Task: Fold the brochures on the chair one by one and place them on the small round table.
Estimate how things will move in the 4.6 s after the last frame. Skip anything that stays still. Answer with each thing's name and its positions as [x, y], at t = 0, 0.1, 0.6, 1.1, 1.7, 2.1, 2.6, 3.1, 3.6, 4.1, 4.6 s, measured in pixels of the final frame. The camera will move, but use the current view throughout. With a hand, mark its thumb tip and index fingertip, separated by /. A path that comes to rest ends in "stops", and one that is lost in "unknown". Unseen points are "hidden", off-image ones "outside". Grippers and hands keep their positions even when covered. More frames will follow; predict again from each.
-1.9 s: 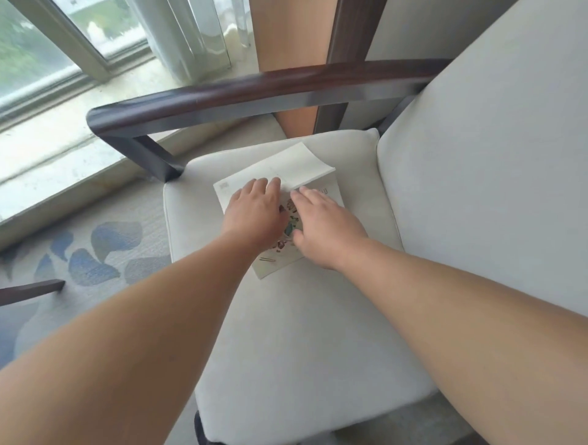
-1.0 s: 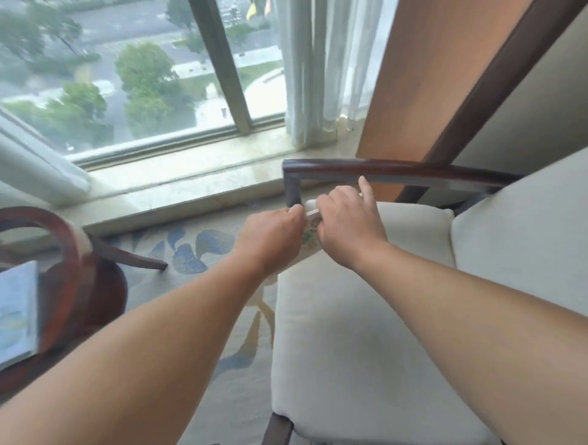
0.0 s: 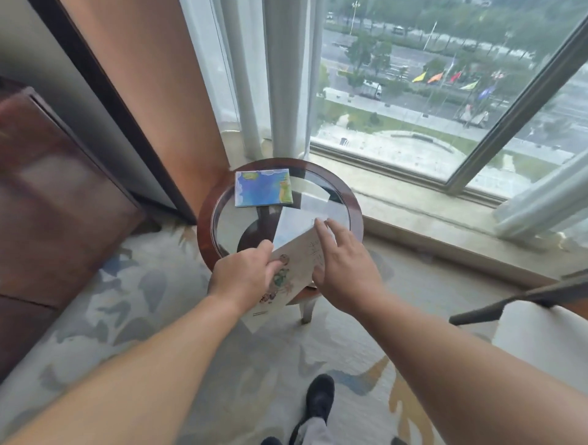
cream booklet with food illustration: [285, 273] [290, 264] [306, 234] [299, 242] [300, 243] [299, 241] [299, 241] [300, 249] [300, 272] stops
left hand: [278, 256]/[264, 259] [284, 247]/[270, 250] [293, 223]/[286, 231] [287, 239]/[274, 235] [320, 238]/[308, 212] [318, 254]/[312, 227] [318, 260]/[307, 228] [297, 242]/[294, 219] [271, 197]/[270, 179] [262, 188]/[255, 174] [255, 179]/[248, 172]
right hand: [316, 265]/[319, 217] [318, 253]/[321, 208] [320, 235]/[329, 206] [302, 250]/[313, 218] [313, 259]/[317, 212] [317, 244]/[318, 210] [317, 243]/[317, 211] [302, 249]/[316, 211] [284, 222]/[298, 195] [266, 210]/[286, 193] [264, 206]/[285, 190]

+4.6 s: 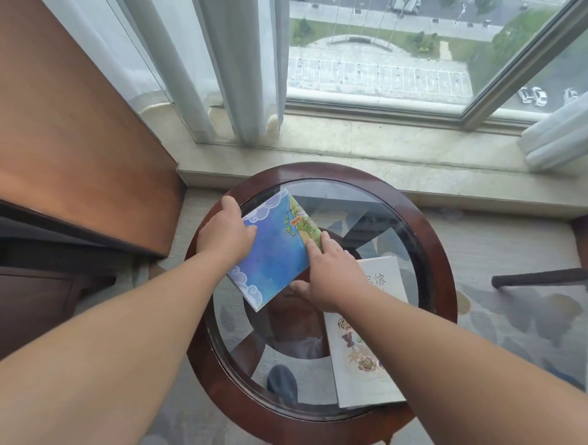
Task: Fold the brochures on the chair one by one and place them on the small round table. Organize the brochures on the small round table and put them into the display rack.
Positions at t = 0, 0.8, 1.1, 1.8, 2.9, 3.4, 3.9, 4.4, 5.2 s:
cream booklet with food illustration: [367, 335] [367, 335] [367, 335] [367, 335] [367, 335] [367, 335] [372, 383] [370, 386] [372, 417]
blue sea map brochure: [271, 248] [371, 319] [368, 331] [370, 328] [370, 328] [368, 327] [371, 327] [373, 328] [361, 347]
pale blue and white booklet: [411, 412] [411, 412] [411, 412] [411, 412] [411, 412] [411, 412] [406, 418] [406, 420] outside
left hand: [251, 224]/[234, 215] [330, 326]/[334, 320] [339, 342]/[323, 336] [374, 308]/[345, 271] [399, 365]/[363, 315] [343, 316]/[320, 309] [352, 314]/[327, 307] [370, 313]/[354, 307] [320, 335]/[321, 318]
right hand: [288, 278]/[309, 232] [395, 325]/[403, 268] [386, 344]/[386, 291] [393, 340]/[377, 268] [397, 346]/[378, 270] [392, 324]/[409, 298] [386, 322]/[407, 309] [387, 322]/[406, 308] [385, 291]/[376, 294]

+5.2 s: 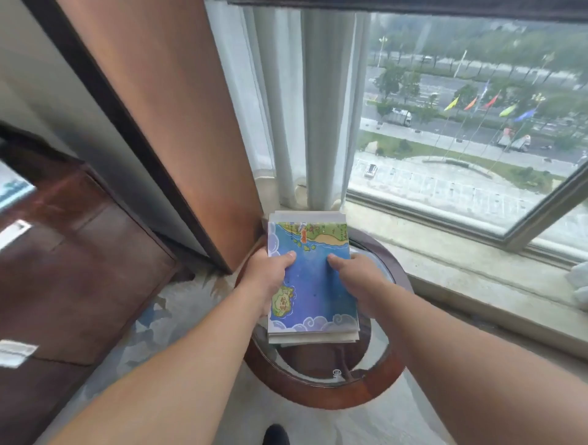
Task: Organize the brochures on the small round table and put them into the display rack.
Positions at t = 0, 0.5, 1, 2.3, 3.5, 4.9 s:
cream booklet with food illustration: [312, 337] [92, 349] outside outside outside outside
blue sea map brochure: [311, 277] [139, 229] outside outside outside outside
pale blue and white booklet: [313, 343] [97, 355] outside outside outside [5, 197]
left hand: [295, 256]/[298, 252] [87, 203]/[93, 202] outside outside outside outside
right hand: [327, 255]/[327, 262] [150, 185]/[176, 197] outside outside outside/[2, 173] [2, 171]/[17, 154]

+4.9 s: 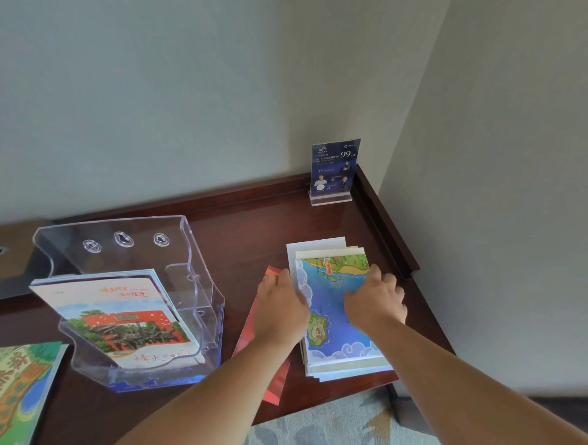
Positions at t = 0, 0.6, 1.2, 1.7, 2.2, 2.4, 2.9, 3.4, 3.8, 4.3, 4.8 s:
cream booklet with food illustration: [347, 365] [347, 297] stops
blue sea map brochure: [338, 307] [338, 308] [336, 306] [347, 322] [341, 309] [335, 321] [237, 418] [276, 400] [246, 420] outside outside
left hand: [295, 287]/[289, 276] [282, 329]/[275, 300] [308, 293]/[298, 291] [309, 297]/[301, 298] [299, 290]/[301, 299] [292, 298]/[293, 311] [186, 388]/[189, 393] [211, 412]/[207, 399] [159, 433]/[173, 431] outside [31, 437]/outside
right hand: [353, 290]/[375, 266] [327, 295]/[339, 265] [341, 301]/[362, 273] [356, 303]/[373, 286] [353, 291]/[379, 267] [357, 299]/[384, 265] [273, 361]/[277, 356] [337, 358]/[338, 355] [302, 352]/[294, 355] [86, 406]/[91, 378] [115, 431]/[108, 424]

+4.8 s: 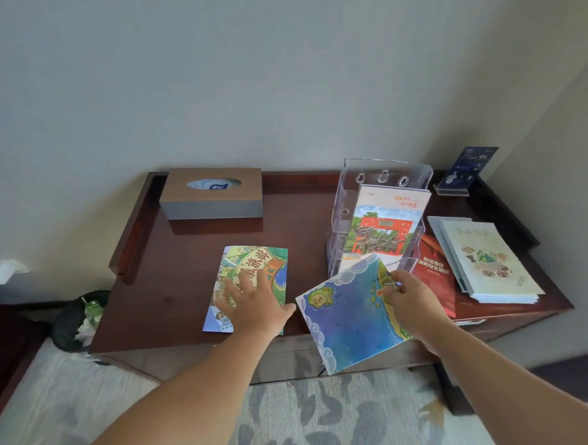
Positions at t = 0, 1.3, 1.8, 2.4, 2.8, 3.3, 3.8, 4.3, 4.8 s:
blue sea map brochure: [354, 312] [306, 316] [303, 317] [296, 319] [292, 317] [291, 306] [274, 273] [283, 326] hidden
green illustrated map brochure: [248, 287] [207, 296] [204, 295] [204, 298] [198, 299] [201, 299] [235, 311] [241, 310] [242, 312]
left hand: [293, 300]/[260, 267] [229, 297]/[227, 272] [241, 302]/[216, 265] [234, 299]/[221, 272] [221, 296]/[217, 274] [215, 292]/[219, 272] [246, 319]/[253, 295] [243, 308]/[212, 280] [249, 290]/[228, 274]
right hand: [388, 288]/[379, 284] [333, 294]/[327, 292] [335, 291]/[327, 290] [326, 293]/[318, 292] [321, 289]/[312, 289] [322, 282]/[314, 283] [285, 296]/[273, 296] [279, 293]/[267, 296] [283, 301]/[286, 306]

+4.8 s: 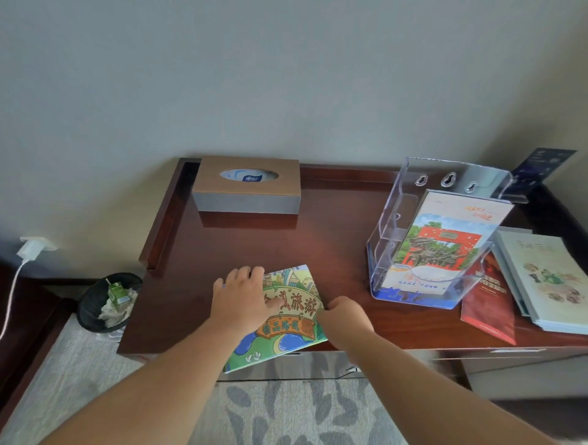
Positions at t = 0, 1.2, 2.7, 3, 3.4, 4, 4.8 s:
green illustrated map brochure: [274, 317] [447, 241] [437, 262] [436, 257] stops
left hand: [285, 296]/[261, 276] [422, 224]/[420, 236] [427, 220]/[411, 206] [486, 271]/[488, 269] [503, 318]/[490, 303] [492, 299]/[483, 299] [485, 310]/[477, 303]
right hand: [322, 311]/[323, 317] [519, 227]/[514, 227] [507, 243]/[501, 235] [536, 287]/[524, 277] [521, 324]/[511, 319] [535, 330]/[523, 332] [477, 319]/[471, 285]

